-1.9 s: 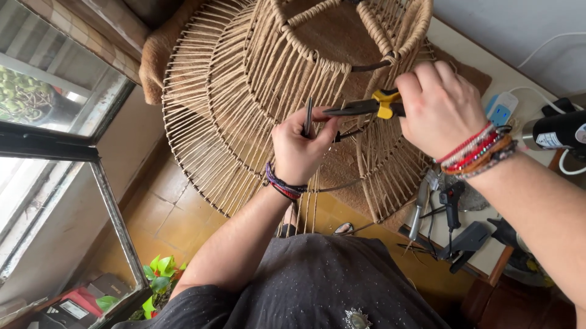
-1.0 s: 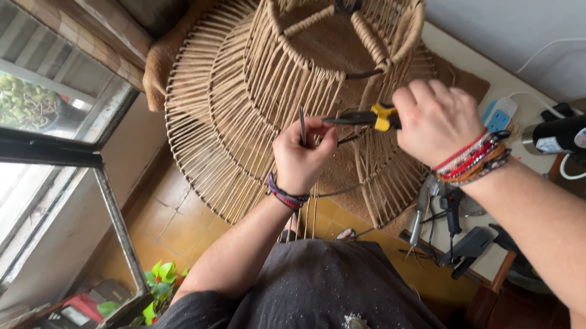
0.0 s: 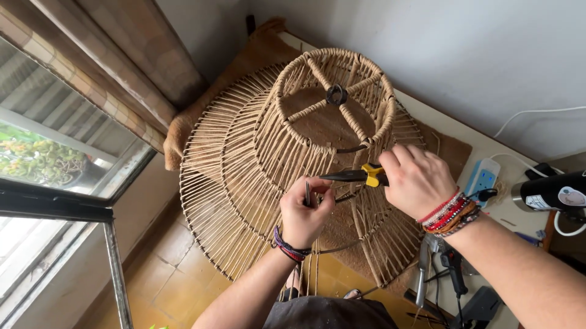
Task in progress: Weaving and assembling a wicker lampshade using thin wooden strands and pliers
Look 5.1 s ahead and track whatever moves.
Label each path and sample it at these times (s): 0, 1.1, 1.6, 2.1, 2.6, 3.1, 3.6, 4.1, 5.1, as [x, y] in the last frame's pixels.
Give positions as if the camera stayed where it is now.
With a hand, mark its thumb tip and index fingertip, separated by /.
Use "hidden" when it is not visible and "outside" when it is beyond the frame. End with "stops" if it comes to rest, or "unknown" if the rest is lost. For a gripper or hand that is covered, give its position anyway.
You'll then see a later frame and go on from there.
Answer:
yellow and black needle-nose pliers: [367, 175] [465, 300] [505, 318] [498, 298] [505, 292] [518, 311] [526, 314] stops
black-handled scissors: [308, 195] [451, 274] [461, 294] [489, 305] [500, 325] [504, 310] [482, 300] [494, 300] [545, 325]
left hand: [328, 191]/[328, 185] [442, 297]/[440, 272] [455, 309]/[454, 280] [478, 319]/[480, 294] outside [493, 322]/[491, 310] [485, 289]/[476, 287] [430, 270]/[429, 265] outside
right hand: [393, 174]/[389, 165] [458, 318]/[465, 317] outside/[519, 323] [494, 309]/[507, 302] [502, 303]/[515, 291] outside/[533, 313] [476, 318]/[481, 286] [485, 315]/[494, 301] outside

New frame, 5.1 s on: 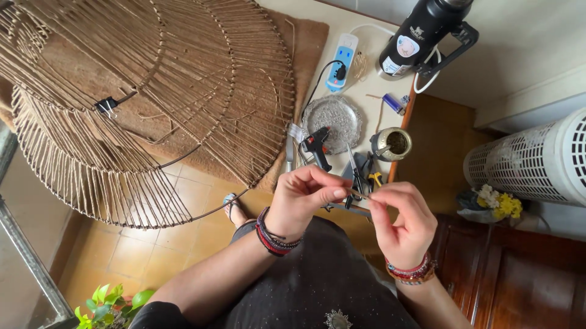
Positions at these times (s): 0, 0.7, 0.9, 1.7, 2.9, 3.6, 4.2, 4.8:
short piece of brown twine: [357, 194] [360, 209] [354, 200] [353, 200] [351, 210] [327, 215] [195, 228] [99, 240]
left hand: [348, 191]/[341, 184] [354, 211]/[351, 203] [350, 207]/[348, 184] [356, 204]/[352, 197] [340, 214]/[337, 207] [313, 222]/[315, 211] [182, 233]/[182, 229] [81, 247]/[86, 242]
right hand: [370, 197]/[369, 198] [378, 198]/[379, 231] [376, 201]/[373, 208] [358, 205]/[364, 200] [365, 206]/[364, 203] [339, 214]/[341, 214] [209, 226]/[215, 231] [111, 232]/[116, 240]

